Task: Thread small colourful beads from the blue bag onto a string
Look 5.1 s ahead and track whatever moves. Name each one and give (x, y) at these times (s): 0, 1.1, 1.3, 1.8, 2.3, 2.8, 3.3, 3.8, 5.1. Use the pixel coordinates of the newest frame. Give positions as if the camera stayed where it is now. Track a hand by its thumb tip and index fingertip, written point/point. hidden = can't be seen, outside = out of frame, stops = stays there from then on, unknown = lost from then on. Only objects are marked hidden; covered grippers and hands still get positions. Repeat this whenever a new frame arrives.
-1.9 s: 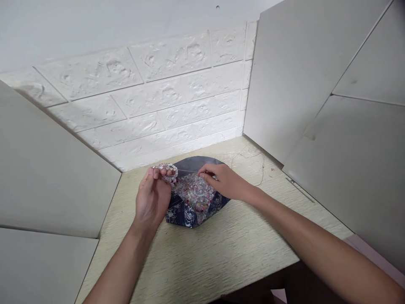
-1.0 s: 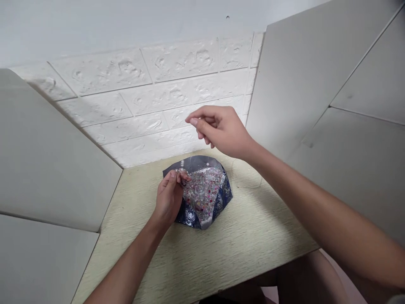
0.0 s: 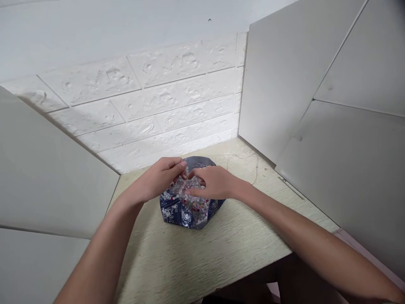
string of small colourful beads: (182, 173) (173, 163) (175, 159) (182, 158) (185, 167) (181, 169) (178, 165) (167, 144) (177, 160)
left hand: (190, 165)/(183, 179) (176, 145)/(177, 159) (168, 137)/(169, 152) (179, 143)/(174, 156) (189, 150)/(187, 165) (186, 153)/(185, 168) (179, 149)/(175, 163) (151, 125)/(152, 143) (174, 141)/(170, 153)
right hand: (187, 191)/(193, 182) (196, 181)/(210, 190) (198, 183)/(209, 190) (195, 185)/(196, 189) (196, 177)/(195, 181) (207, 177)/(217, 184) (204, 185)/(215, 184) (201, 175)/(212, 180) (196, 176)/(194, 179)

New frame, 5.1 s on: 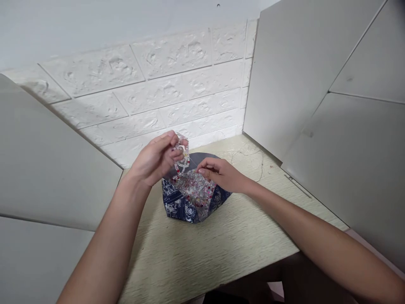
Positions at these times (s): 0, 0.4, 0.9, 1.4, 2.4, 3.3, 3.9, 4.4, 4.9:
string of small colourful beads: (181, 154) (165, 141) (182, 147) (186, 154) (186, 162) (190, 161) (175, 144) (154, 129) (177, 142)
left hand: (179, 134)/(174, 145) (147, 115)/(148, 132) (174, 131)/(173, 143) (186, 139)/(184, 152) (193, 148)/(186, 159) (197, 148)/(192, 163) (162, 121)/(163, 140) (124, 107)/(137, 134) (151, 116)/(157, 151)
right hand: (200, 171)/(198, 174) (204, 164)/(201, 174) (210, 142)/(203, 156) (196, 172)/(204, 177) (203, 175)/(217, 181) (197, 162)/(194, 174) (195, 168)/(202, 181) (196, 181)/(200, 174) (189, 181)/(192, 168)

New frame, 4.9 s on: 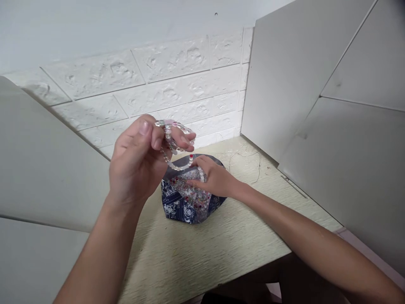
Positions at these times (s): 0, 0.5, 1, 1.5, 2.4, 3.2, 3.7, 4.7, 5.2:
string of small colourful beads: (177, 144) (185, 153) (167, 138) (195, 153) (157, 131) (157, 135) (102, 108) (169, 142) (187, 162)
left hand: (153, 120)/(158, 152) (177, 127)/(175, 149) (155, 119)/(159, 138) (201, 151)/(200, 167) (129, 110)/(130, 126) (126, 111)/(128, 129) (51, 94)/(53, 113) (161, 124)/(160, 137) (195, 146)/(193, 162)
right hand: (188, 182)/(191, 169) (195, 167)/(193, 166) (198, 162)/(196, 175) (199, 160)/(197, 168) (197, 174)/(200, 180) (200, 153)/(192, 159) (204, 167)/(202, 172) (200, 170)/(197, 179) (200, 176)/(202, 175)

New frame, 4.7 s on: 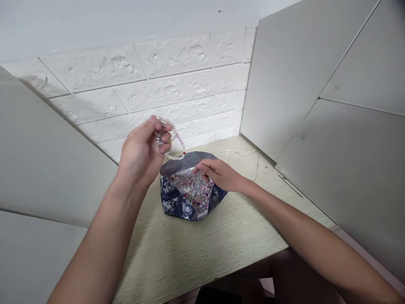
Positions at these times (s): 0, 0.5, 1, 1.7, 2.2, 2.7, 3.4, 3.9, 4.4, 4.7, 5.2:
string of small colourful beads: (170, 138) (187, 158) (184, 158) (174, 142) (173, 136) (178, 142) (193, 158) (183, 142) (177, 151) (176, 150) (172, 146)
left hand: (162, 119)/(162, 133) (196, 143)/(193, 159) (189, 140)/(187, 153) (169, 122)/(167, 136) (155, 111)/(160, 132) (169, 119)/(172, 138) (201, 148)/(195, 166) (171, 120)/(170, 137) (180, 131)/(180, 143) (177, 128)/(175, 141) (172, 126)/(172, 141)
right hand: (200, 167)/(196, 176) (199, 173)/(202, 172) (201, 169)/(216, 177) (204, 182)/(220, 182) (196, 186)/(199, 184) (190, 183)/(191, 172) (198, 159)/(193, 171) (196, 166)/(190, 177) (183, 132)/(185, 148) (166, 84)/(171, 111) (182, 146)/(191, 161)

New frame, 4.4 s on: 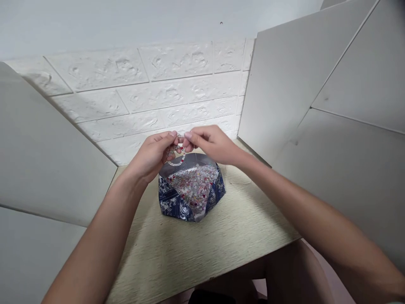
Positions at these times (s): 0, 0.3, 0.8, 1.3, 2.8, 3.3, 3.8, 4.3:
string of small colourful beads: (178, 152) (177, 151) (173, 147) (175, 151) (183, 160) (175, 152) (177, 152) (178, 149)
left hand: (181, 133)/(180, 144) (179, 130)/(176, 143) (173, 129)/(173, 143) (179, 130)/(178, 143) (189, 142)/(190, 156) (174, 129)/(173, 141) (174, 128)/(172, 141) (173, 120)/(168, 140)
right hand: (185, 134)/(185, 149) (170, 89)/(174, 114) (182, 148)/(190, 162) (191, 179)/(193, 176) (187, 164)/(202, 171) (199, 186)/(211, 184) (189, 182)/(195, 177) (187, 173)/(193, 180)

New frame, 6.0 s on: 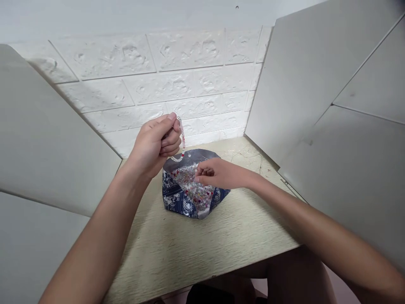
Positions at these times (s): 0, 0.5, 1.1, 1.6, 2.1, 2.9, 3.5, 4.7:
string of small colourful beads: (180, 142) (185, 149) (189, 152) (186, 147) (178, 150) (188, 141) (183, 166) (180, 131)
left hand: (178, 116)/(177, 131) (185, 122)/(184, 135) (190, 127)/(188, 141) (185, 128)/(182, 139) (170, 109)/(170, 128) (188, 121)/(179, 142) (194, 156)/(181, 168) (182, 121)/(181, 136)
right hand: (196, 180)/(198, 182) (185, 175)/(185, 170) (188, 170)/(194, 179) (188, 181)/(210, 185) (192, 166)/(207, 182) (188, 183)/(201, 179) (188, 178)/(186, 167) (195, 119)/(192, 130)

